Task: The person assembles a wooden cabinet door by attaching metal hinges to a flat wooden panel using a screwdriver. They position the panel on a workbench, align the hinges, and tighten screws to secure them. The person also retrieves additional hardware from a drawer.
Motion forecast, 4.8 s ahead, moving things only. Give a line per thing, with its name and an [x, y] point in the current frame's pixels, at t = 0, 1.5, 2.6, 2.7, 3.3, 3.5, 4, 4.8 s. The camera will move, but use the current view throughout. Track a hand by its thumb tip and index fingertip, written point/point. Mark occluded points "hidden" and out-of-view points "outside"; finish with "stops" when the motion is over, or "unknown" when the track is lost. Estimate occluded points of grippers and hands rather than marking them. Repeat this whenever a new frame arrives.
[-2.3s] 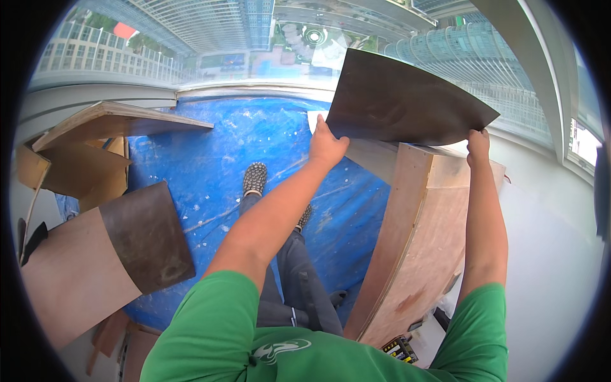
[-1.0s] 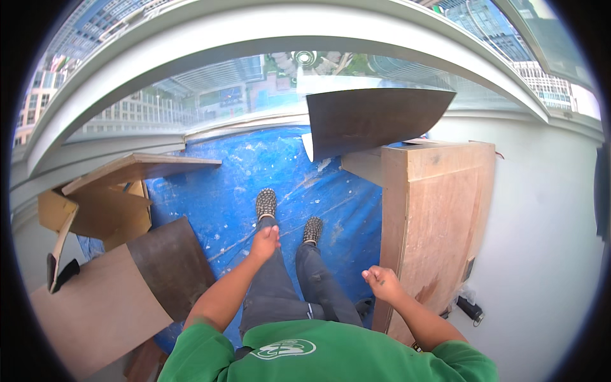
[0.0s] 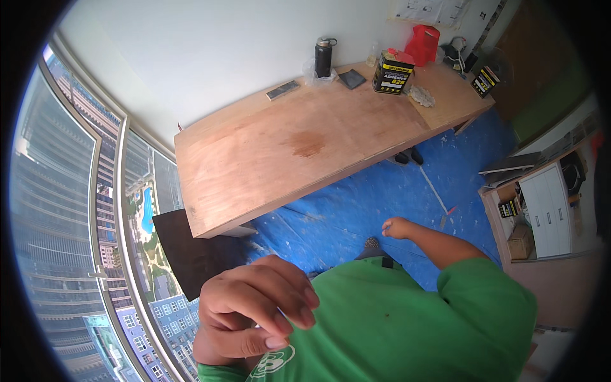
blue-handled screwdriver: hidden [464, 76] [464, 76] [464, 76] [489, 104] [497, 115] [514, 142] [527, 168]
left hand: [266, 339]/[284, 332] [495, 148]/[494, 149] [465, 96]/[461, 95] [464, 93]/[461, 91] [454, 85]/[454, 84] [459, 82]/[460, 81] [522, 137]/[522, 133] [537, 168]/[528, 165]
right hand: [383, 235]/[383, 229] [435, 258]/[432, 263] [489, 226]/[487, 231] [492, 223]/[490, 229] [507, 181]/[507, 188] [512, 173]/[511, 179] [519, 140]/[514, 139] [514, 213]/[514, 219]

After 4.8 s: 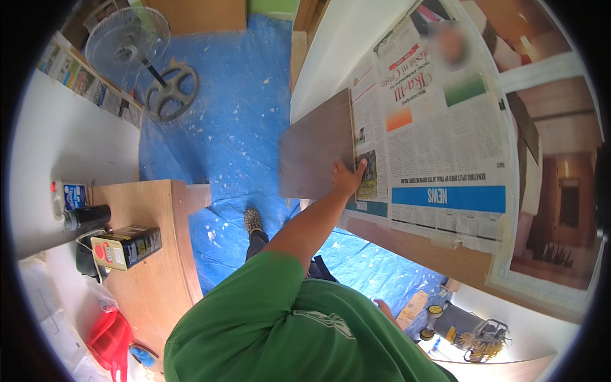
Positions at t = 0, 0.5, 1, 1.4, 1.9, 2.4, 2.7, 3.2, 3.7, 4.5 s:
wooden cabinet door with hinges: [318, 148] [306, 146] [293, 146] [301, 154] [297, 152] [278, 144] [263, 146] [250, 220] outside outside
blue-handled screwdriver: [341, 285] [378, 298] hidden hidden hidden hidden hidden hidden [351, 280] outside
left hand: [364, 163]/[338, 159] [336, 165]/[322, 150] [315, 173]/[296, 153] [340, 172]/[318, 152] [339, 172]/[317, 153] [285, 176]/[280, 170] [261, 172]/[256, 167] [261, 270]/[250, 264] outside outside
right hand: [368, 307]/[373, 298] [371, 302]/[375, 295] [371, 300]/[373, 297] [376, 300]/[379, 299] [372, 306]/[376, 307] [359, 296]/[362, 299] [367, 284]/[370, 288] [391, 266]/[396, 266] [338, 273]/[341, 275] outside

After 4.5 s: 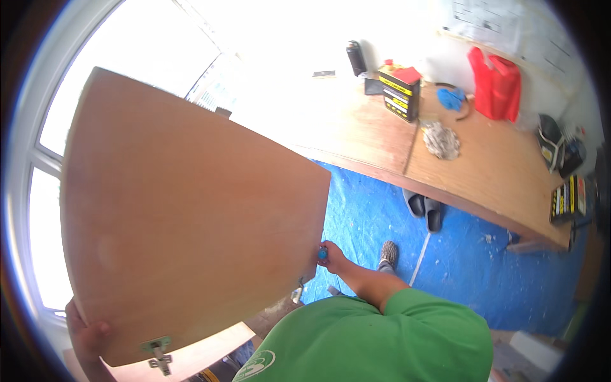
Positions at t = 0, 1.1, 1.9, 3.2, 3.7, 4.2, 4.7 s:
wooden cabinet door with hinges: [191, 215] [293, 157] [295, 126] [303, 132] stops
blue-handled screwdriver: [323, 254] [373, 162] [342, 141] hidden [303, 170] [317, 153] [317, 151]
left hand: [105, 323]/[96, 289] [215, 161]/[218, 167] [237, 118]/[236, 125] [246, 146]/[254, 145] [279, 116]/[279, 120] [293, 116]/[290, 109] unknown
right hand: [321, 243]/[319, 247] [375, 151]/[376, 157] [346, 131]/[346, 137] [272, 214]/[272, 219] [292, 169]/[307, 173] [312, 153]/[319, 156] [317, 150]/[316, 156]

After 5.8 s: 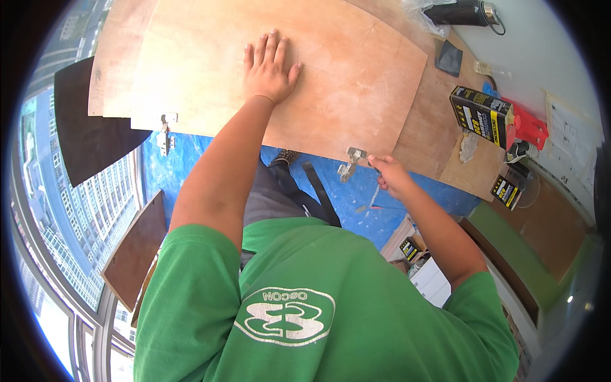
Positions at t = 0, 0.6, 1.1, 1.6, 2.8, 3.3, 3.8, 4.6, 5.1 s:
left hand: [297, 62]/[283, 37] [297, 61]/[283, 36] [359, 156]/[365, 149] stops
right hand: [371, 155]/[372, 166] [364, 165]/[371, 161] [374, 142]/[383, 130] [378, 153]/[383, 176] [368, 170]/[378, 163] [372, 170]/[378, 164] [375, 167]/[381, 164] [374, 171]/[379, 164] [373, 176]/[378, 162]

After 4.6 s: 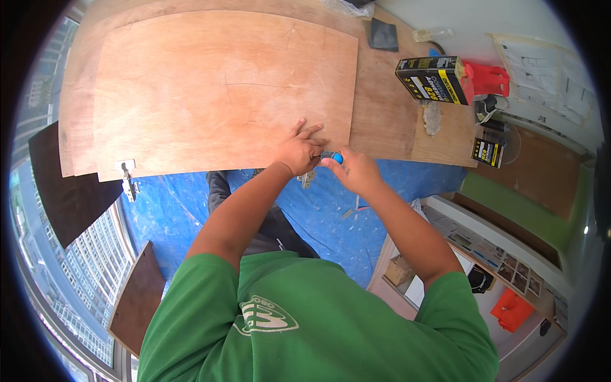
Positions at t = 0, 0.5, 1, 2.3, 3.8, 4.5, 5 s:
blue-handled screwdriver: [332, 157] [332, 157] [326, 153] [325, 161] [308, 158] stops
left hand: [318, 158]/[322, 154] [317, 159]/[322, 154] [317, 159]/[324, 152] [291, 147]/[294, 146] [295, 158]/[294, 155] [301, 157]/[296, 153] [304, 155]/[299, 152]
right hand: [333, 168]/[337, 160] [334, 173]/[336, 158] [326, 159]/[332, 148] [321, 165]/[328, 156] [301, 167]/[315, 160] [303, 165]/[312, 154] [309, 159]/[316, 149]

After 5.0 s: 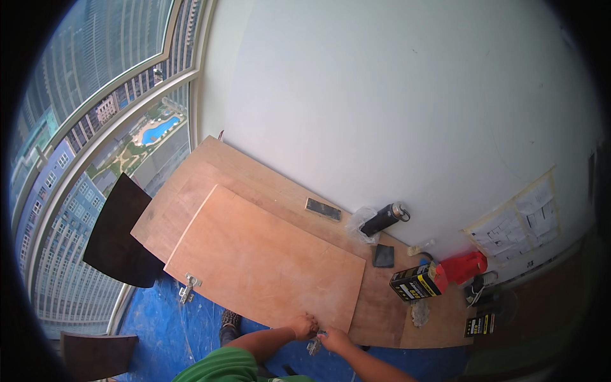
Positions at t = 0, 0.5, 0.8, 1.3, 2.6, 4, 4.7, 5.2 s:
right hand: [318, 337]/[324, 332] [319, 334]/[327, 333] [316, 336]/[327, 335] [307, 330]/[315, 321] [314, 334]/[315, 328] [307, 337]/[311, 329] stops

